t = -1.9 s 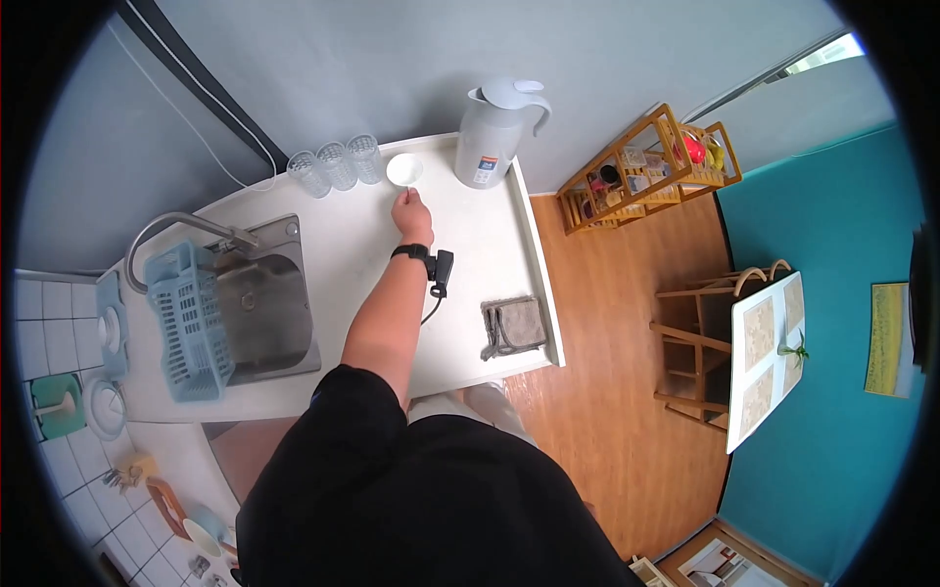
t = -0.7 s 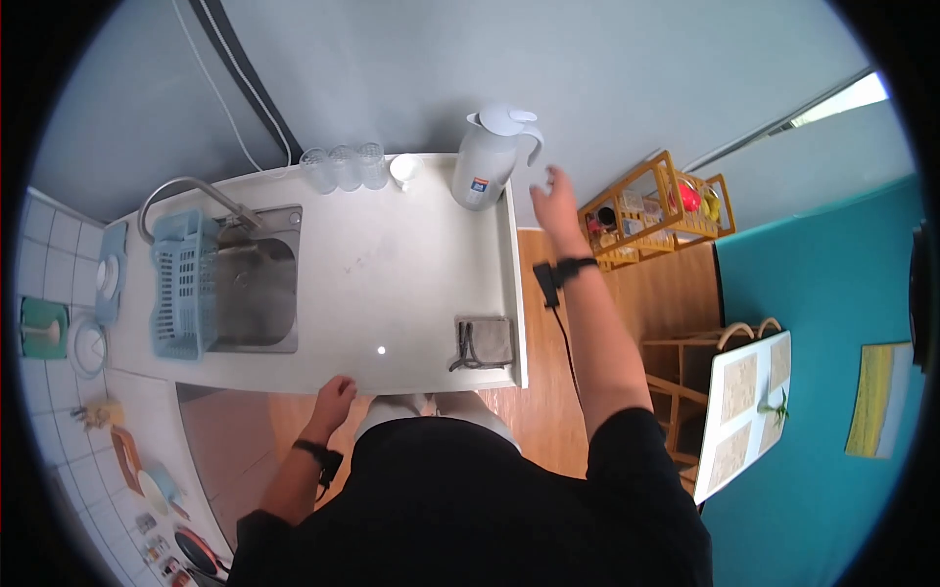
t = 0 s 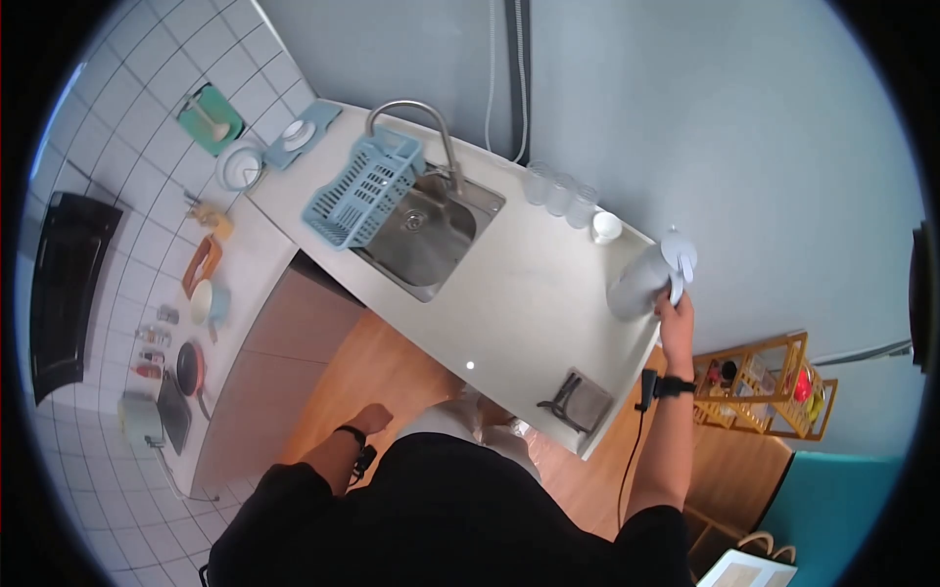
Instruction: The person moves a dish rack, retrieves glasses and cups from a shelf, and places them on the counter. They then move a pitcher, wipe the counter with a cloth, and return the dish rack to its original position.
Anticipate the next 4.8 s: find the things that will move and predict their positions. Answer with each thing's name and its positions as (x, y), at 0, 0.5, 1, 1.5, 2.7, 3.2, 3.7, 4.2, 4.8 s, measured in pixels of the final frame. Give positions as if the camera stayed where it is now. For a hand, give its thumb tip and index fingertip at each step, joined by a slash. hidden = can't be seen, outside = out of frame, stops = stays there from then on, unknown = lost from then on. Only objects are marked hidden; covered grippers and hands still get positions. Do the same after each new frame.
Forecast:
translucent lidded pitcher: (649, 277) (490, 319) (406, 292) (419, 284) (316, 104) (328, 94) (268, 98) hidden hidden
left hand: (390, 418)/(383, 423) (372, 337)/(376, 332) (386, 337)/(394, 325) (389, 299)/(388, 303) (315, 100)/(318, 108) (325, 93)/(327, 99) (299, 208)/(298, 204) (388, 491)/(385, 480) (468, 575)/(469, 568)
right hand: (665, 295)/(663, 298) (487, 354)/(489, 351) (380, 340)/(389, 325) (451, 408)/(458, 407) (351, 389)/(355, 399) (350, 418)/(351, 425) (362, 458)/(368, 458) (343, 533)/(340, 528) (320, 571)/(319, 568)

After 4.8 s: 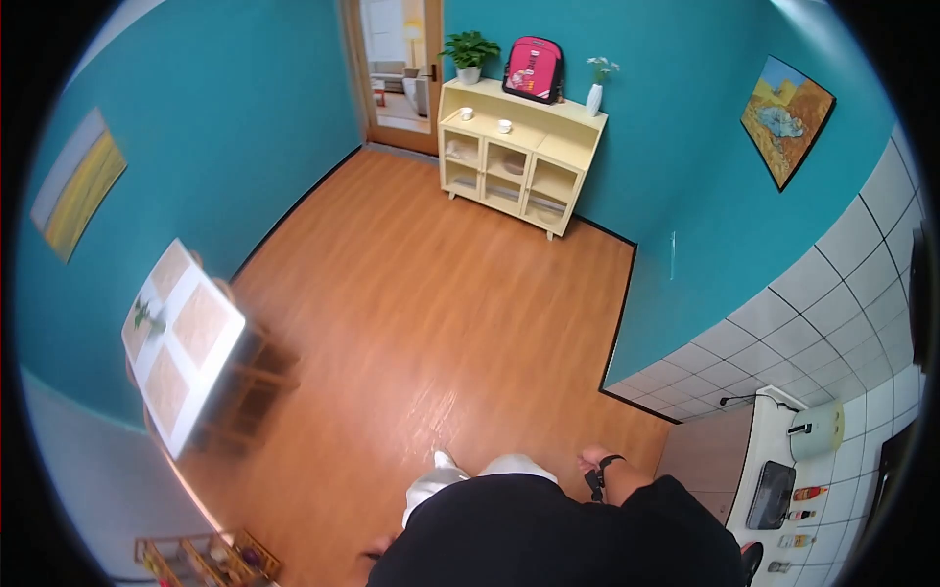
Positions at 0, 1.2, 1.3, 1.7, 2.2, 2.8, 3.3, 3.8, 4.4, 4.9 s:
white cup: (505, 126) (505, 126) (505, 126) (505, 126) (505, 135) (442, 140) (477, 232) (452, 416) outside outside
left hand: (394, 532)/(396, 537) (408, 236)/(401, 241) (410, 204)/(407, 210) (417, 153)/(417, 157) (475, 206)/(475, 213) (471, 158)/(460, 167) (484, 237)/(473, 246) (469, 430)/(457, 418) outside outside
right hand: (579, 453)/(579, 459) (508, 171)/(508, 173) (506, 164)/(506, 166) (507, 125)/(508, 129) (507, 139)/(507, 141) (454, 137)/(455, 141) (454, 236)/(465, 237) (420, 425)/(434, 414) outside outside

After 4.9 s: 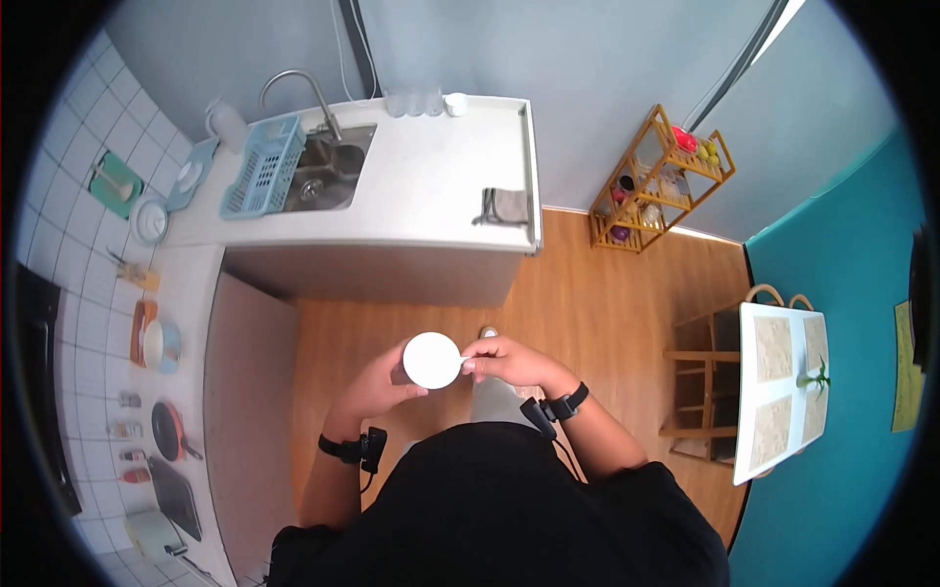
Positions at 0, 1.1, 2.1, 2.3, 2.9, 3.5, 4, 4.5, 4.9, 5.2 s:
white cup: (432, 360) (477, 97) (490, 82) stops
left hand: (430, 393)/(428, 344) (402, 198)/(395, 174) stops
right hand: (468, 365)/(462, 369) (477, 115)/(476, 120) (482, 144)/(482, 149) (516, 177)/(515, 183) unknown

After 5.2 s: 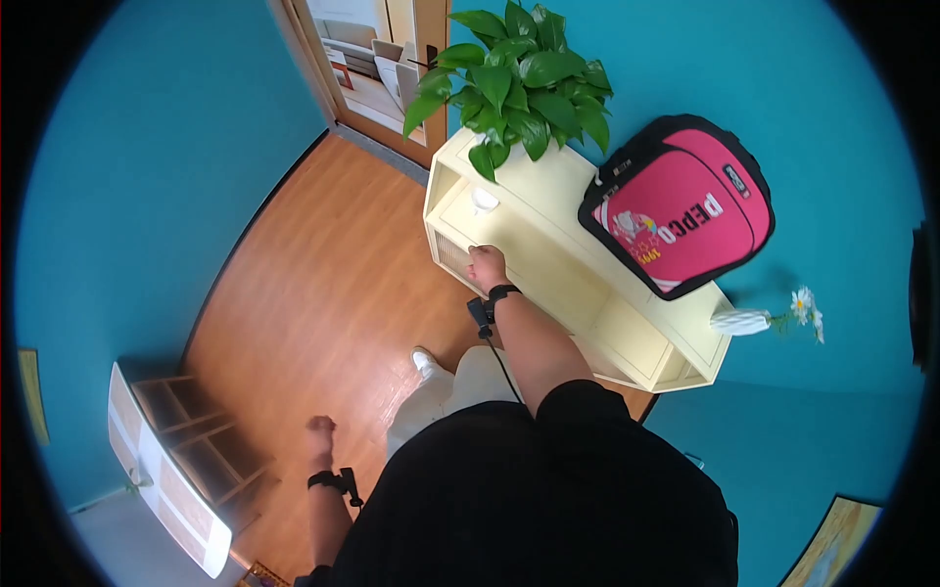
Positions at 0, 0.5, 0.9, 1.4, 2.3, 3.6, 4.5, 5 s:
white cup: (485, 198) (478, 207) (472, 213) (372, 583) outside outside outside outside
left hand: (329, 423)/(334, 427) (410, 470)/(416, 471) (467, 493)/(473, 491) outside outside outside outside outside
right hand: (470, 247)/(470, 254) (464, 223)/(467, 230) (472, 225)/(473, 232) (368, 562)/(378, 560) outside outside outside outside

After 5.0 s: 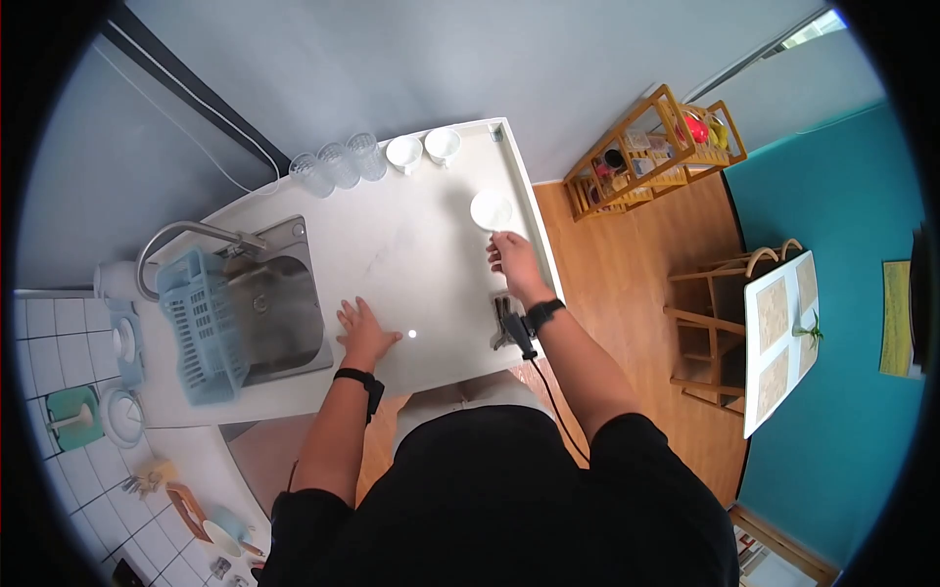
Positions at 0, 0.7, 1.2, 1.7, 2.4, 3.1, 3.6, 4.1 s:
white cup: (492, 210) (481, 140) stops
right hand: (496, 235)/(490, 243) (482, 153)/(477, 159) (492, 187)/(491, 186) (508, 341)/(503, 314) (501, 355)/(501, 332) (331, 437)/(334, 428) (211, 375)/(219, 363) (210, 366)/(214, 356)

